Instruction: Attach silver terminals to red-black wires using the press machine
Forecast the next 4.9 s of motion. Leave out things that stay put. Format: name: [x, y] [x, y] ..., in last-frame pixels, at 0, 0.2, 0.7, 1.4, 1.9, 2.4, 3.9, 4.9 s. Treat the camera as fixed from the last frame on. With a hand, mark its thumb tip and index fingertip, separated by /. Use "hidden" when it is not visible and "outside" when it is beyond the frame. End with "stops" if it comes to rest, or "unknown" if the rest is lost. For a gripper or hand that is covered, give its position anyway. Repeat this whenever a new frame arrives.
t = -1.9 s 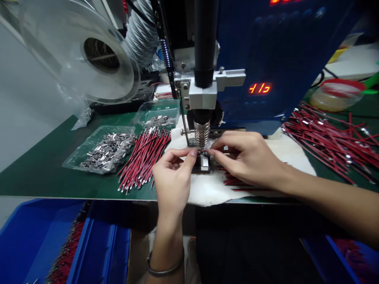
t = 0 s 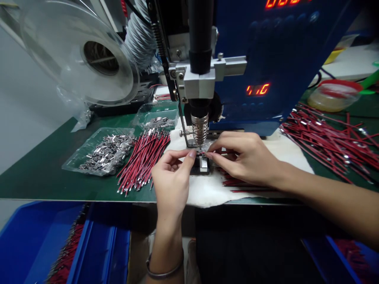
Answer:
red-black wire: [206, 153] [207, 153] [208, 154] [211, 154] [222, 154] [217, 155] [208, 156] [208, 155]
left hand: [196, 152]/[192, 153] [196, 152]/[192, 154] [196, 151]/[193, 157] [197, 151]/[192, 157] [196, 150]/[191, 156] [197, 151]/[192, 157] [197, 150]/[194, 156] [194, 150]/[193, 163]
right hand: [211, 155]/[210, 155] [210, 156]/[208, 155] [214, 156]/[207, 157] [214, 157]/[206, 157] [231, 155]/[221, 160] [222, 157]/[215, 161] [215, 157]/[206, 156] [215, 157]/[209, 158]

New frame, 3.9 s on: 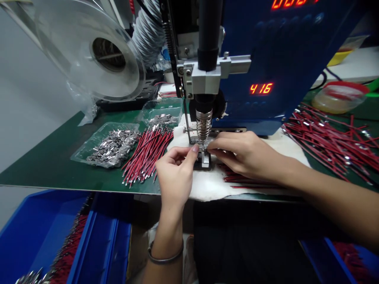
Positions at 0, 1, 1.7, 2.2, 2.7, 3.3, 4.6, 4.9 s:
red-black wire: [210, 151] [210, 150] [209, 151] [209, 151] [209, 150] [209, 151] [224, 164] [227, 181]
silver terminal: [200, 150] [199, 150] [200, 150] [199, 150] [199, 150] [199, 150] [213, 170] [214, 187]
left hand: [200, 146]/[196, 152] [196, 145]/[195, 158] [197, 146]/[195, 158] [197, 145]/[196, 157] [196, 146]/[195, 158] [197, 145]/[196, 157] [214, 171]/[216, 165] [242, 180]/[249, 188]
right hand: [216, 153]/[208, 152] [217, 153]/[211, 154] [219, 154]/[212, 153] [219, 154]/[212, 152] [219, 154]/[213, 153] [219, 154]/[212, 153] [229, 168]/[224, 165] [233, 183]/[227, 180]

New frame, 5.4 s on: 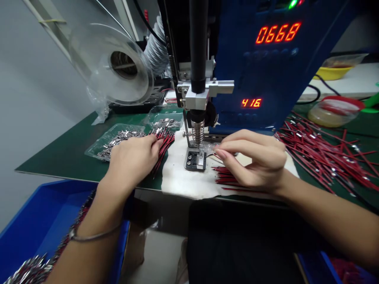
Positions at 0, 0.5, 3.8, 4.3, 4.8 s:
left hand: [160, 142]/[155, 149] [152, 144]/[149, 143] unknown
right hand: [219, 151]/[216, 156] [216, 156]/[214, 160] [216, 161]/[225, 164] [219, 153]/[219, 156] [220, 157]/[223, 160]

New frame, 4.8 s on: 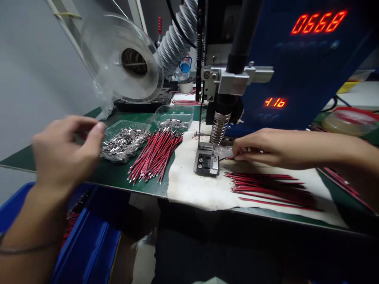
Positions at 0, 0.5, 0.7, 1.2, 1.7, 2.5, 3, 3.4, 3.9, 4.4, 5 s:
red-black wire: [236, 158] [233, 159] [232, 154] [221, 156] stops
silver terminal: hidden hidden hidden hidden [182, 143] [207, 146] [208, 148] [207, 149] [211, 153] stops
left hand: [99, 132]/[94, 127] [137, 137]/[126, 133] [138, 135]/[130, 132] [137, 129]/[129, 130] [182, 136]/[184, 139] [206, 144]/[206, 141] [208, 145]/[205, 146] [206, 144]/[205, 146] [210, 149]/[207, 150] stops
right hand: [239, 160]/[241, 165] [238, 161]/[243, 165] [234, 155]/[236, 161] [224, 156]/[225, 161] [222, 156]/[222, 160] stops

